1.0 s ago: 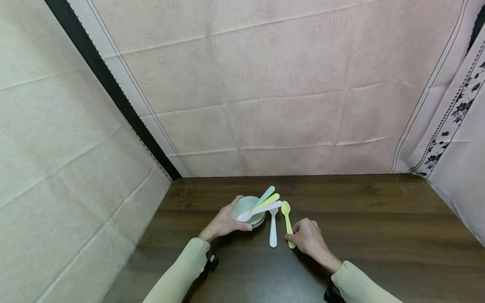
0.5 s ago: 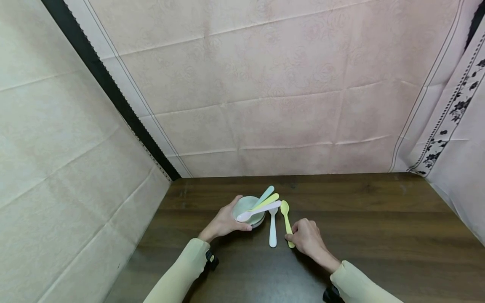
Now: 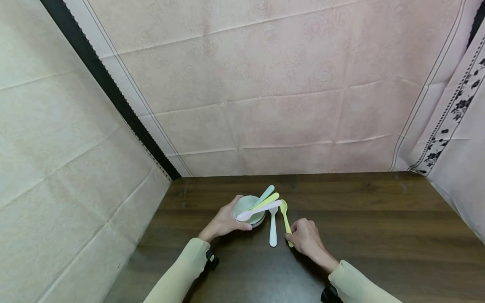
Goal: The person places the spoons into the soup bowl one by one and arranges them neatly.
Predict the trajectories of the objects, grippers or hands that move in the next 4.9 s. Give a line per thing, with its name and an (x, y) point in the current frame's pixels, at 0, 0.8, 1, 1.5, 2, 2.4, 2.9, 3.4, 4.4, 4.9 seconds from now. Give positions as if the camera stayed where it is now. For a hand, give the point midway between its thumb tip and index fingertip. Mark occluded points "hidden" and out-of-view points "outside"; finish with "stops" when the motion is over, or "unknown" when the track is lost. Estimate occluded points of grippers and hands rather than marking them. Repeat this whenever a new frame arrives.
yellow plastic spoon: (286, 221) (289, 221) (289, 221) (290, 221) (293, 219) (296, 218) (299, 214) (302, 210) (297, 203) (292, 203)
right hand: (287, 237) (287, 235) (287, 235) (289, 235) (293, 232) (296, 229) (300, 222) (303, 219) (302, 212) (299, 209)

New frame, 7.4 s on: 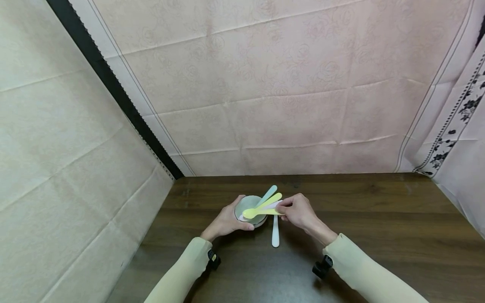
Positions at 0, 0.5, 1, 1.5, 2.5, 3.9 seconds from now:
right hand: (274, 209) (271, 210) (269, 212) (274, 215) (276, 210) (278, 222)

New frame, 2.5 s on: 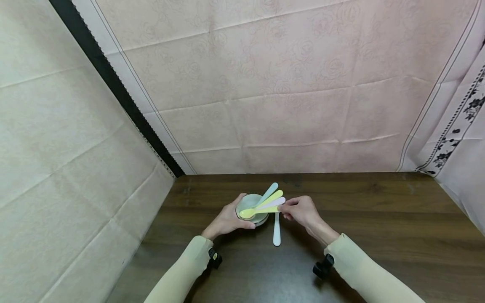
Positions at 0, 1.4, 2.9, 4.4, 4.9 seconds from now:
right hand: (278, 209) (279, 221) (278, 236) (274, 236) (273, 236)

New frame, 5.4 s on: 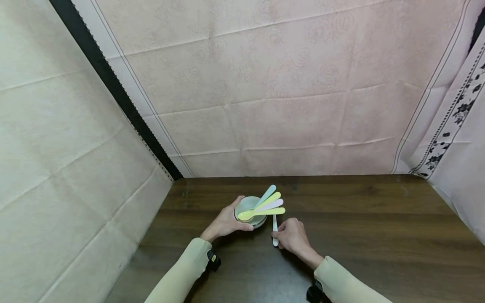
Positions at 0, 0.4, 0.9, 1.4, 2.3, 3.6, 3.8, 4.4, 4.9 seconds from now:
white plastic spoon: (275, 223) (277, 223) (280, 222) (286, 218) (294, 209) (291, 203) (289, 203) (284, 205) (279, 208)
right hand: (271, 236) (273, 235) (278, 233) (285, 229) (293, 220) (293, 213) (292, 213) (289, 213) (286, 215)

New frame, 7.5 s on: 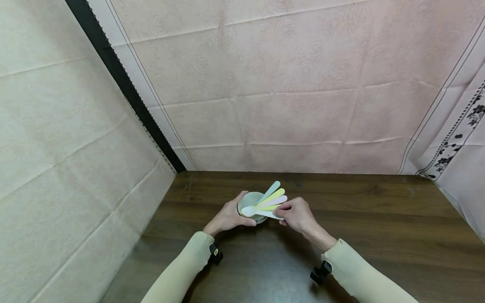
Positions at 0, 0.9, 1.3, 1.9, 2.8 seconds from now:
right hand: (272, 214) (281, 214) (282, 214) (283, 212) (290, 212)

